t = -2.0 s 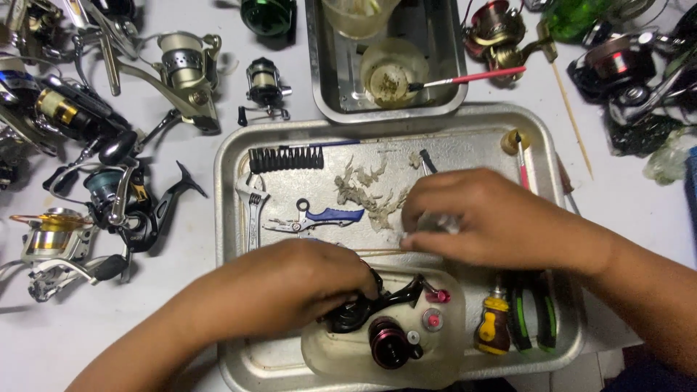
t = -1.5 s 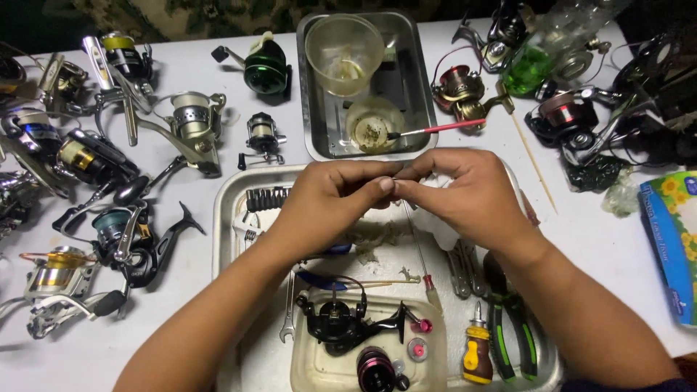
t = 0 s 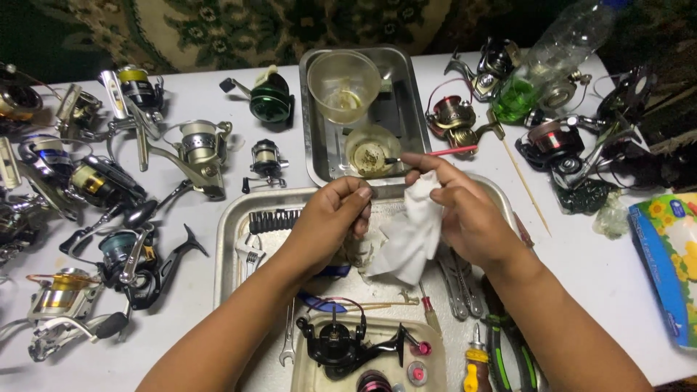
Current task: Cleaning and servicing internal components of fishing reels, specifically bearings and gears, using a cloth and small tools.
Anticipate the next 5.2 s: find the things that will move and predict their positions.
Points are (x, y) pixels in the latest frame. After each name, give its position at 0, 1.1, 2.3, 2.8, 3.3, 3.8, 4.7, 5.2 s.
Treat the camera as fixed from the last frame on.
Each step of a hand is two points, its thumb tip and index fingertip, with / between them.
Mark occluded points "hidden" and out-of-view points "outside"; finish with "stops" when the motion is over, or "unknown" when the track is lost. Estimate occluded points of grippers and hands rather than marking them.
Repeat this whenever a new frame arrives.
white tissue cloth: (409, 234) (390, 244) (400, 246) (400, 235) (395, 241) (398, 240) (421, 209) (421, 217)
small metal bearing: (364, 192) (378, 199) hidden hidden hidden hidden (385, 307) hidden
left hand: (365, 191)/(374, 197) (378, 204)/(378, 205) (377, 206)/(386, 197) (392, 228)/(388, 226) (388, 214)/(390, 203) (391, 215)/(395, 201) (398, 319)/(394, 323) (392, 296)/(411, 298)
right hand: (433, 197)/(402, 156) (392, 216)/(391, 187) (410, 194)/(412, 217) (410, 198)/(400, 203) (401, 212)/(392, 201) (401, 203)/(394, 190) (445, 172)/(446, 136) (437, 181)/(435, 163)

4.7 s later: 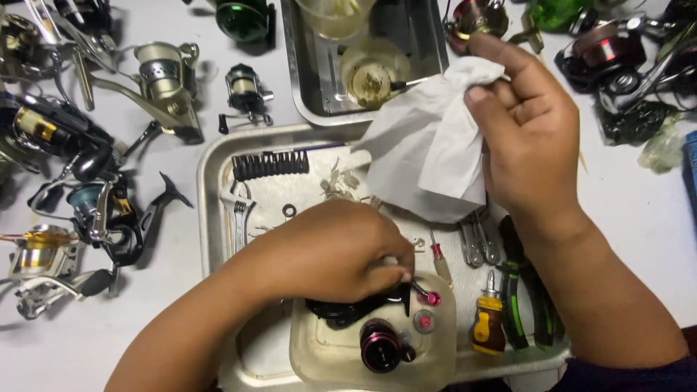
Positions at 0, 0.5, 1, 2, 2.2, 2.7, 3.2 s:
white tissue cloth: (433, 147) (433, 153) (424, 117) (409, 163) (404, 165) (402, 156) (401, 160)
left hand: (404, 275)/(400, 278) (397, 252)/(420, 251) (410, 69)/(415, 48) (401, 123)/(390, 99) (388, 94)/(387, 82) (380, 85)/(383, 76) (385, 84)/(395, 73)
right hand: (468, 95)/(471, 44) (456, 109)/(454, 84) (446, 70)/(440, 43) (414, 122)/(406, 119) (432, 106)/(418, 121) (418, 99)/(414, 109) (414, 111)/(415, 112)

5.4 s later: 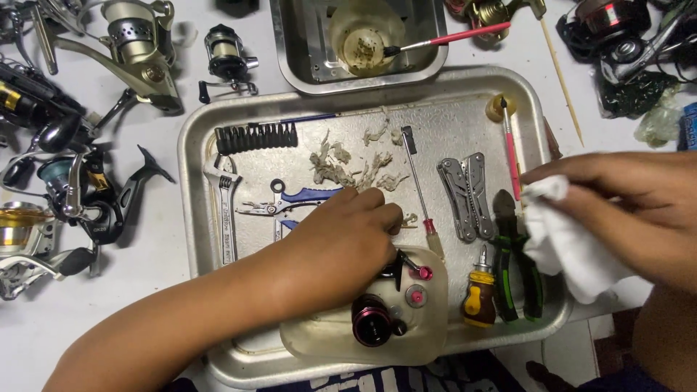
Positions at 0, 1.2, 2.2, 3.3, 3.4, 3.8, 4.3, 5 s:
white tissue cloth: (572, 240) (505, 251) stops
red-handled paintbrush: (446, 39) (446, 39) (441, 45) (454, 25) (455, 24) (455, 14) outside outside
left hand: (372, 268)/(367, 272) (292, 139)/(297, 73) outside outside outside outside outside outside
right hand: (535, 208)/(508, 199) (426, 163)/(422, 148) (451, 50)/(447, 41) (469, 24)/(464, 10) (469, 24)/(464, 11) (475, 13)/(464, 7) outside outside

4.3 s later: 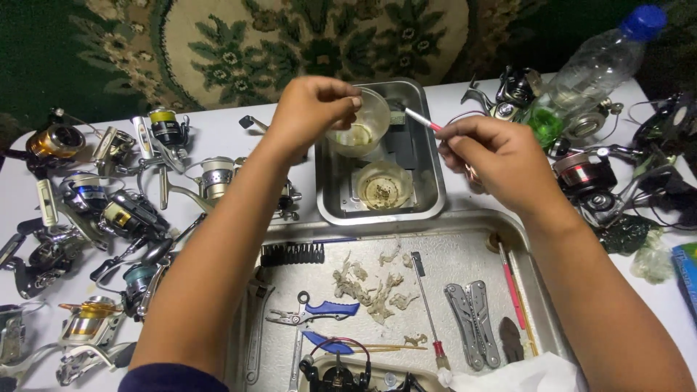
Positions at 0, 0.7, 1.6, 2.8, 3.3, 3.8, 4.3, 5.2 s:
red-handled paintbrush: (433, 126) (438, 149) (427, 172) (433, 164) (435, 164) (428, 172) stops
small brass gear: (358, 100) (376, 153) (380, 164) (379, 160) (382, 159) (377, 158) (379, 158) (382, 162)
left hand: (355, 103)/(357, 96) (375, 161)/(374, 143) (382, 172)/(383, 152) (380, 167)/(380, 150) (378, 165)/(377, 149) (372, 160)/(378, 153) (376, 162)/(380, 156) (379, 165)/(384, 158)
right hand: (453, 144)/(438, 136) (437, 149)/(434, 141) (409, 169)/(412, 168) (415, 166)/(419, 164) (419, 162)/(421, 156) (410, 170)/(412, 165) (413, 167)/(412, 165) (415, 167)/(417, 165)

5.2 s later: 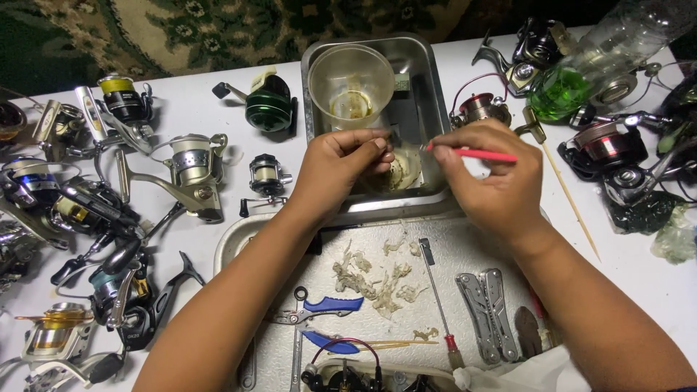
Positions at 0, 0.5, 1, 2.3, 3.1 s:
red-handled paintbrush: (453, 151) (456, 141) (481, 143) (424, 248) (419, 237)
small brass gear: (388, 139) (387, 138) (377, 134) (377, 139) (371, 133)
left hand: (384, 143)/(390, 134) (383, 144)/(389, 137) (372, 140)/(378, 135) (370, 140)/(375, 139) (367, 136)/(371, 135)
right hand: (432, 147)/(434, 144) (440, 138)/(440, 134) (479, 149)/(470, 134) (465, 333)/(463, 312) (433, 243)/(444, 238)

